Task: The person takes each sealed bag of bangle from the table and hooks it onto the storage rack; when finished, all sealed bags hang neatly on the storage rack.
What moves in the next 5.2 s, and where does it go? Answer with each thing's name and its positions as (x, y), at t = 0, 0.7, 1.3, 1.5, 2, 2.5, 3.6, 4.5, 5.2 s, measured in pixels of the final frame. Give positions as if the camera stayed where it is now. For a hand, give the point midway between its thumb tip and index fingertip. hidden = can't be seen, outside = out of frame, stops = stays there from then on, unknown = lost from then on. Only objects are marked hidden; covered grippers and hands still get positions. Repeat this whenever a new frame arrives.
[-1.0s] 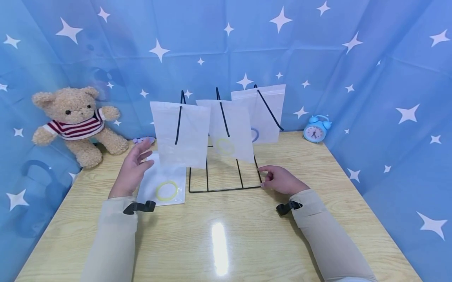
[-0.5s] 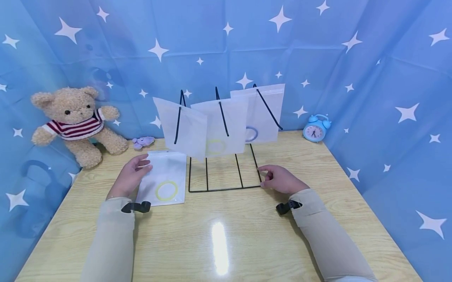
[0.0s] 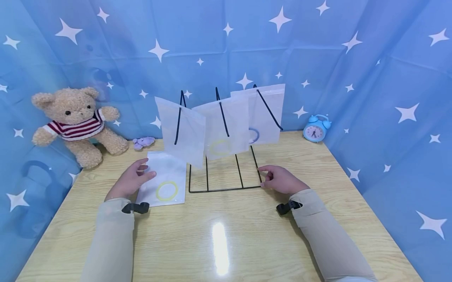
sealed plastic bag with yellow bangle: (163, 178) (164, 178) (166, 177) (166, 177) (167, 176) (168, 176) (145, 160) (128, 156) (128, 155)
left hand: (157, 165) (153, 167) (154, 166) (156, 165) (161, 169) (159, 170) (132, 157) (118, 160) (115, 160)

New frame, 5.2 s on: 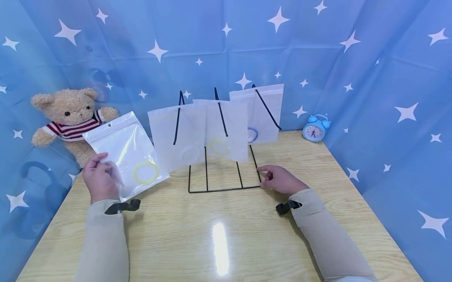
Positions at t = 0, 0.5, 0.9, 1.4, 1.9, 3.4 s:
sealed plastic bag with yellow bangle: (127, 156) (127, 157) (130, 158) (146, 166) (165, 174) (176, 149)
left hand: (114, 161) (113, 160) (118, 157) (134, 159) (152, 164) (160, 148)

